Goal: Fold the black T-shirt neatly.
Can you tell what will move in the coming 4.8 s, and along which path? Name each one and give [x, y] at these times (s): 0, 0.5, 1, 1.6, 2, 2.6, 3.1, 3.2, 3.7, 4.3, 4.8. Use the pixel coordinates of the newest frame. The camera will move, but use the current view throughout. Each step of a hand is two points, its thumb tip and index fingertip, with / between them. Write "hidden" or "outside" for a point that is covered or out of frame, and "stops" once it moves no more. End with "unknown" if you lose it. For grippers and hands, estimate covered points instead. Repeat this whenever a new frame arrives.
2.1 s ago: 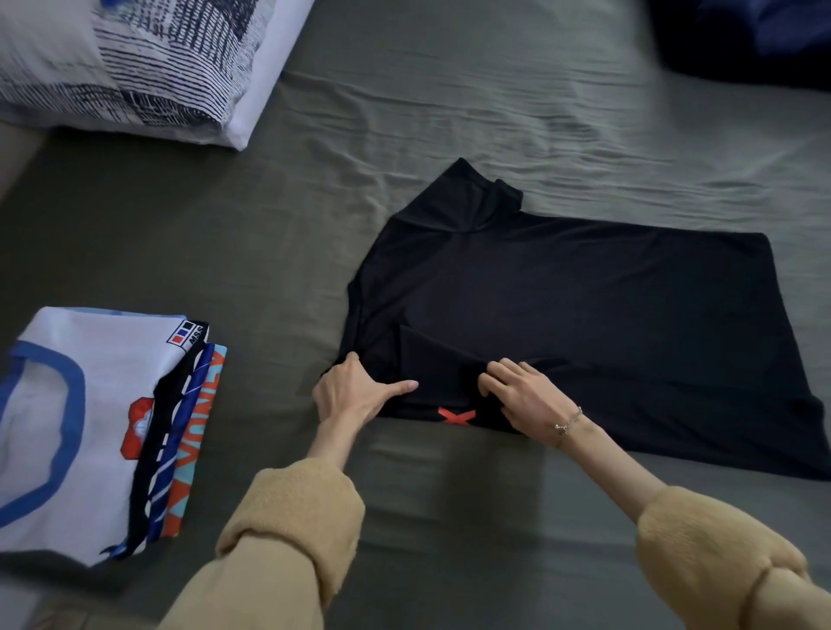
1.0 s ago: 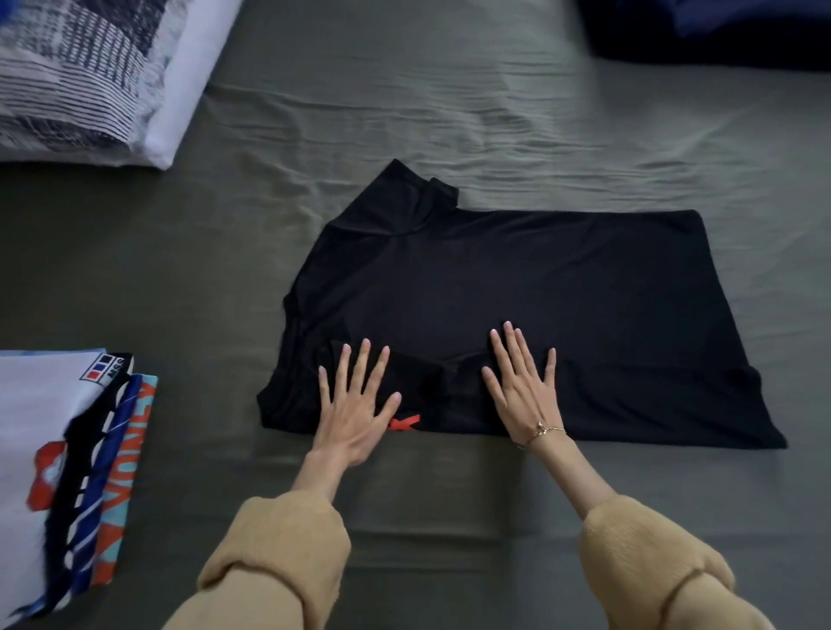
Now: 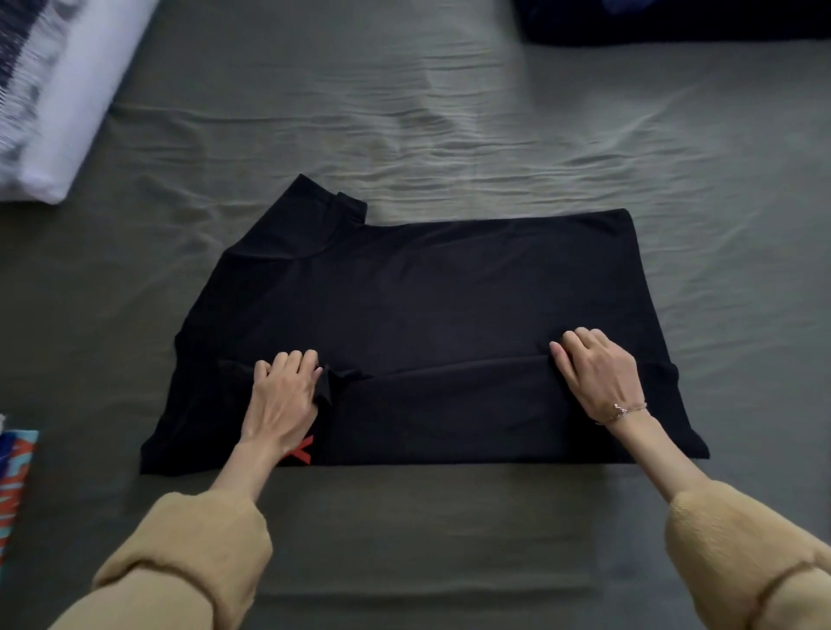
black T-shirt with red print: [422, 340] [426, 344] [439, 358] [423, 375] [420, 375] [422, 374] [433, 374] [427, 372] [384, 371] [407, 377] [435, 375]
left hand: [309, 370]/[308, 376] [351, 295]/[363, 255] [327, 274]/[338, 253] [318, 344]/[339, 337] [339, 340]/[333, 315] [451, 358]/[443, 309] [235, 328]/[256, 321] [215, 338]/[234, 333] [194, 309]/[235, 341] [260, 327]/[244, 333] [274, 349]/[268, 335]
right hand: [555, 341]/[571, 358] [566, 271]/[548, 242] [592, 283]/[585, 271] [644, 369]/[616, 350] [574, 352]/[567, 333] [534, 351]/[542, 307] [343, 299]/[364, 294] [319, 286]/[354, 287] [233, 368]/[226, 352] [262, 372]/[259, 365] [277, 314]/[282, 307]

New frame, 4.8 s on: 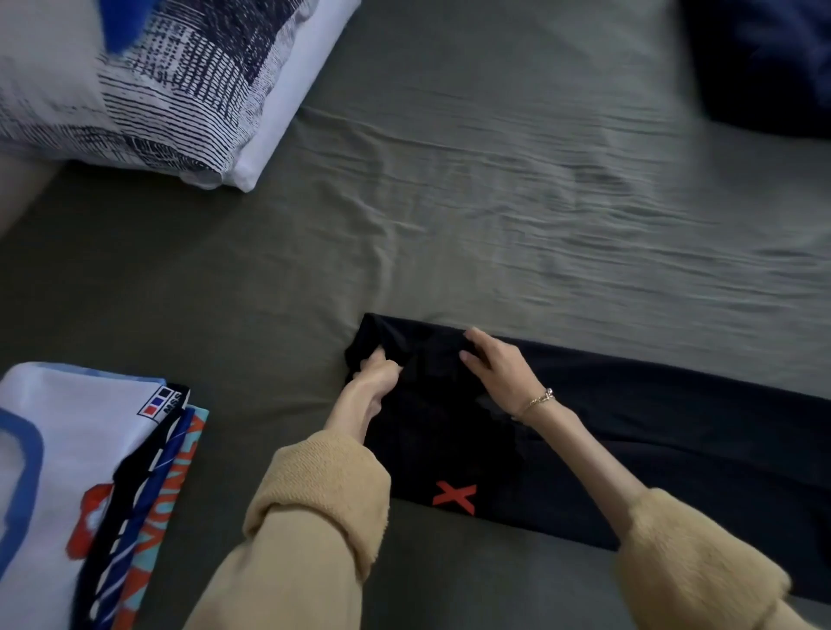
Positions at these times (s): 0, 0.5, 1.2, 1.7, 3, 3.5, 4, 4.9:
black T-shirt with red print: [591, 444] [580, 443] [579, 444] [588, 446] [600, 454] [560, 444] [522, 432] [457, 421]
left hand: [400, 370]/[388, 352] [396, 369]/[387, 345] [430, 358]/[381, 353] [399, 345]/[371, 348] [566, 399]/[566, 345] [647, 434]/[663, 383] [481, 354]/[492, 353] [358, 367]/[358, 357]
right hand: [459, 351]/[459, 344] [487, 354]/[466, 317] [483, 338]/[493, 340] [496, 349]/[526, 343] [682, 415]/[718, 390] outside [612, 388]/[624, 374] [428, 393]/[431, 370]

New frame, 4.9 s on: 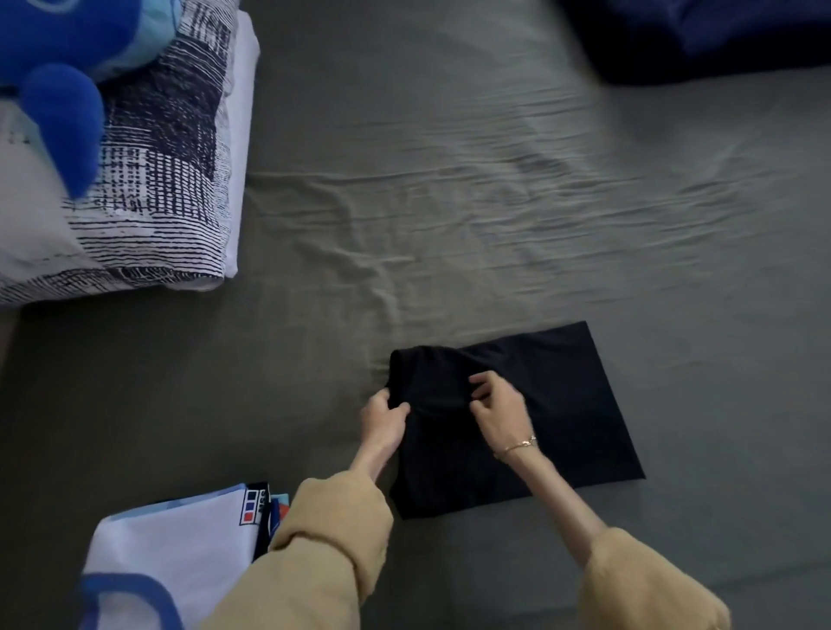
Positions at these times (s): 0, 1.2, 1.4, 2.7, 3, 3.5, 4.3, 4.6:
black T-shirt with red print: [506, 418] [462, 426] [445, 425] [411, 456] [208, 506] outside outside outside
left hand: [403, 402]/[396, 393] [408, 401]/[389, 404] [399, 403]/[396, 406] [356, 432]/[359, 427] [196, 488]/[204, 460] outside outside outside
right hand: [475, 404]/[469, 382] [506, 373]/[522, 358] [445, 390]/[461, 367] [436, 429]/[432, 408] [336, 449]/[328, 420] [203, 627]/outside outside/[223, 618] [219, 629]/outside

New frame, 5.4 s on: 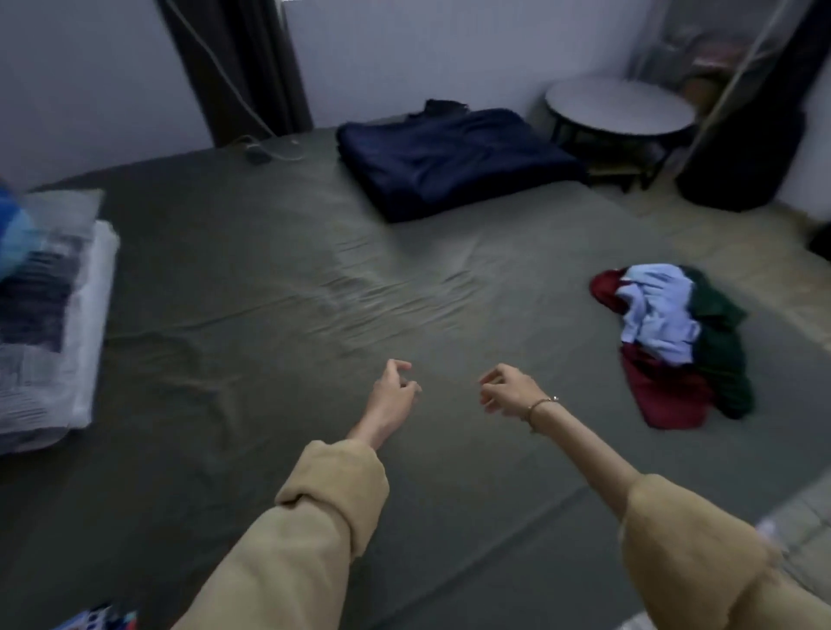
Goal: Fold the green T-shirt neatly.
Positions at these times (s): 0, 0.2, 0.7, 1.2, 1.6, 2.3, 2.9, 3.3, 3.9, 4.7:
green T-shirt: [718, 340] [718, 340] [718, 340] [721, 344] [761, 303] [593, 292] [467, 358] [404, 331] [390, 373] [342, 389]
left hand: [411, 386]/[412, 370] [528, 353]/[531, 338] [649, 336]/[653, 335] [667, 338]/[671, 336] [689, 302]/[691, 280] [597, 261]/[597, 238] [454, 319]/[447, 298] [312, 260]/[313, 282] [371, 240]/[350, 282] [250, 324]/[246, 324]
right hand: [484, 391]/[480, 385] [615, 374]/[614, 370] [727, 368]/[721, 358] [754, 345]/[766, 349] [801, 290]/[814, 276] [660, 235]/[673, 199] [499, 300]/[512, 257] [485, 243]/[480, 245] [401, 310]/[408, 291] [399, 306]/[384, 287]

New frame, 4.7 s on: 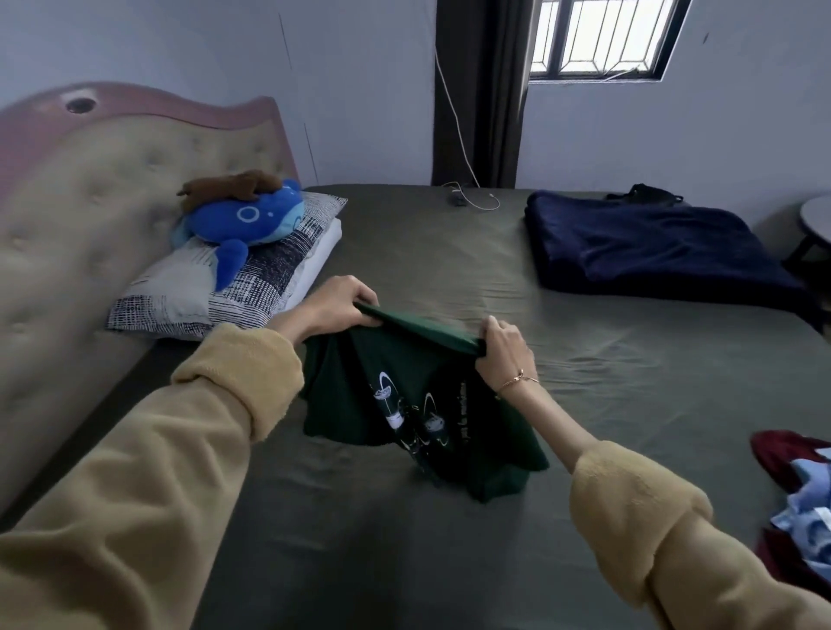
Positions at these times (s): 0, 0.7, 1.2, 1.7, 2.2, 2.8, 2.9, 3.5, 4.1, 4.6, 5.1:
green T-shirt: [422, 400] [386, 400] [390, 390] [387, 405] [399, 398] [435, 356] [447, 324] [456, 357] [465, 451] [464, 423] [451, 496]
left hand: [379, 323]/[376, 322] [311, 322]/[310, 325] [331, 310]/[328, 321] [325, 347]/[322, 334] [322, 324]/[327, 326] [363, 271]/[373, 275] [369, 236]/[378, 237] [370, 388]/[368, 373] [357, 524]/[359, 521] [413, 418]/[414, 426] [429, 405]/[424, 414]
right hand: [489, 355]/[484, 336] [497, 351]/[490, 341] [507, 345]/[511, 334] [521, 361]/[519, 346] [532, 353]/[536, 351] [546, 272]/[533, 282] [561, 233]/[551, 240] [570, 406]/[579, 398] [585, 552]/[591, 552] [521, 462]/[523, 477] [512, 423]/[517, 444]

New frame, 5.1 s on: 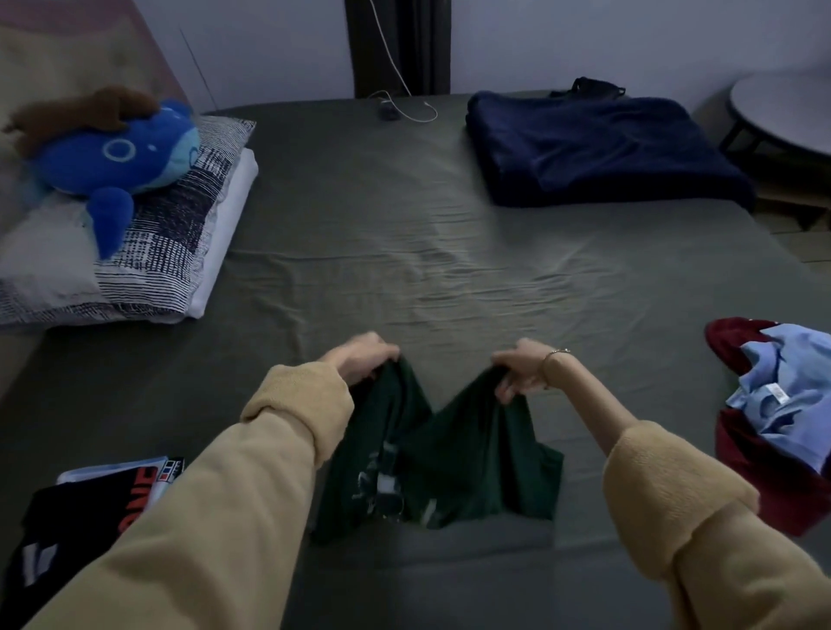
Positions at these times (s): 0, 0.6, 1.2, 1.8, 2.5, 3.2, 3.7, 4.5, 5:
green T-shirt: [439, 455] [455, 347] [452, 331] [458, 286] [470, 303] [439, 356] [417, 344] [429, 348] [432, 353]
left hand: [398, 358]/[393, 369] [394, 410]/[394, 390] [418, 380]/[417, 368] [423, 305]/[421, 286] [358, 256]/[365, 279] [448, 248]/[450, 254] [309, 242]/[310, 236] [333, 292]/[330, 286] [341, 300]/[339, 295]
right hand: [492, 362]/[501, 384] [514, 413]/[521, 416] [492, 359]/[510, 376] [527, 237]/[525, 230] [625, 196]/[617, 169] [457, 273]/[460, 272] [514, 260]/[508, 250] [558, 261]/[564, 255] [560, 265]/[565, 268]

